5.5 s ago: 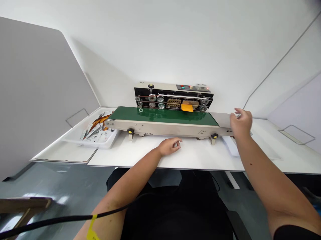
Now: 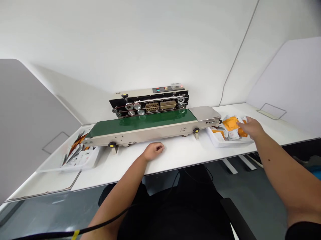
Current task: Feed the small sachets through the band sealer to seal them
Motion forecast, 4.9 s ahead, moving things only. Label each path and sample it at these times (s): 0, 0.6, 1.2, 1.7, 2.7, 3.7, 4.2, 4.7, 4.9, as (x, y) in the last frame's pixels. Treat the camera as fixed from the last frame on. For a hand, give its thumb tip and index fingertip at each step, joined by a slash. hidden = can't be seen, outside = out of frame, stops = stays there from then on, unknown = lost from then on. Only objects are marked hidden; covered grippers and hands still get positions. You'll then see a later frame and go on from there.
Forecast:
bunch of white and orange sachets: (235, 126) (250, 109) (172, 149) (169, 150) (172, 152) stops
white printed sachet: hidden hidden hidden hidden (160, 137) (164, 115) (180, 110) (166, 112) (141, 118)
left hand: (163, 148)/(164, 151) (163, 148)/(164, 150) (161, 144)/(162, 142) (167, 154)/(169, 143) (165, 152)/(167, 145) stops
right hand: (237, 123)/(241, 123) (253, 109)/(262, 107) (176, 155)/(169, 154) (166, 161)/(162, 153) (192, 123)/(190, 122) (178, 111)/(179, 109) (195, 109)/(196, 105) (186, 108)/(186, 106) (182, 123)/(180, 120)

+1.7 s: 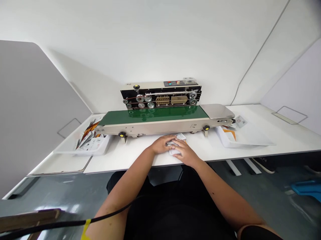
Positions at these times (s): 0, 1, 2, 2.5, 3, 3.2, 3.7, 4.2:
white printed sachet: hidden (185, 125) (180, 107) (197, 103) (182, 104) (163, 105) stops
left hand: (175, 148)/(177, 137) (173, 146)/(175, 139) (172, 145)/(175, 139) (172, 146)/(174, 140) (172, 147)/(175, 140) (173, 147)/(174, 140) (172, 145)/(172, 137) (169, 138)/(168, 138)
right hand: (173, 154)/(170, 146) (205, 118)/(202, 118) (189, 106)/(191, 104) (207, 105)/(209, 101) (197, 103)/(198, 101) (193, 118)/(192, 114) (175, 151)/(174, 140) (175, 145)/(175, 135)

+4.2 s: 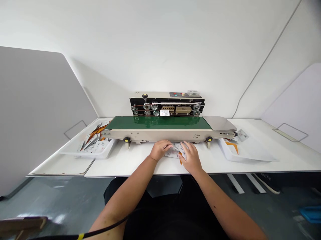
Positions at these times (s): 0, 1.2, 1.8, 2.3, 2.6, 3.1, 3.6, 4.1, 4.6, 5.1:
white printed sachet: (176, 147) (205, 112) (188, 111) (188, 111) (188, 111) (188, 111) (188, 111) (188, 111) (188, 111) hidden
white printed sachet: hidden hidden hidden (178, 149) (181, 147) (176, 151) (204, 113) (187, 113) (165, 112) (165, 112)
left hand: (173, 146)/(173, 146) (172, 147)/(171, 144) (175, 162)/(179, 150) (176, 153)/(176, 147) (173, 146)/(175, 142) (174, 149)/(174, 144) (173, 148)/(173, 141) (174, 152)/(175, 146) (176, 156)/(179, 151) (172, 145)/(174, 145)
right hand: (179, 154)/(179, 143) (206, 115)/(208, 114) (196, 142)/(192, 144) (177, 154)/(174, 150) (183, 149)/(180, 144) (184, 148)/(182, 148) (208, 115)/(208, 113) (196, 113)/(198, 111) (178, 156)/(177, 147) (179, 154)/(178, 146)

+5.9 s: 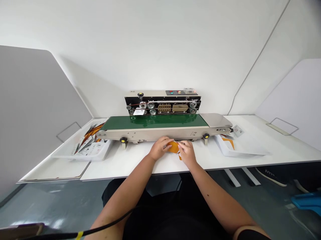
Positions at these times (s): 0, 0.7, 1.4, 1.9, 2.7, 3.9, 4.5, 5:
orange sachet: (174, 147) (174, 149) (173, 150) (173, 144) (176, 151) (186, 111) (171, 112) (171, 112)
white printed sachet: hidden hidden hidden hidden hidden (171, 152) (173, 153) (171, 144)
left hand: (171, 145)/(174, 140) (172, 147)/(175, 143) (172, 145)/(171, 144) (173, 147)/(173, 141) (174, 147)/(170, 145) (173, 147)/(172, 145) (175, 158)/(177, 151) (167, 141)/(167, 143)

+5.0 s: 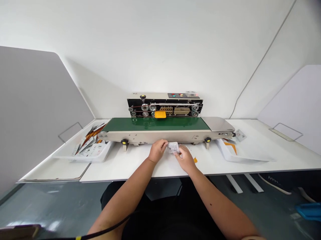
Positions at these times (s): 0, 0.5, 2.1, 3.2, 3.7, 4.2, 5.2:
white printed sachet: (173, 147) (176, 152) (206, 114) (177, 115) stops
white printed sachet: (188, 157) (188, 157) (188, 157) (188, 157) (188, 157) (186, 155) (183, 153)
left hand: (168, 143)/(169, 145) (174, 149)/(174, 147) (174, 149)/(173, 148) unknown
right hand: (175, 152)/(174, 148) (179, 148)/(178, 150) (205, 117)/(207, 116) (196, 152)/(193, 148) (194, 152)/(192, 150) unknown

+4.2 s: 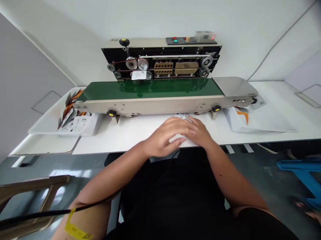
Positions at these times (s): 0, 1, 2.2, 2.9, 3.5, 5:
white printed sachet: (186, 128) (182, 125) (219, 69) (188, 71) stops
orange sachet: hidden hidden (189, 127) (188, 127) (187, 127) (228, 70)
left hand: (184, 146)/(194, 137) (178, 125)/(178, 121) (177, 131)/(181, 121) (176, 130)/(180, 121) (178, 130)/(179, 116) (174, 121)/(172, 116)

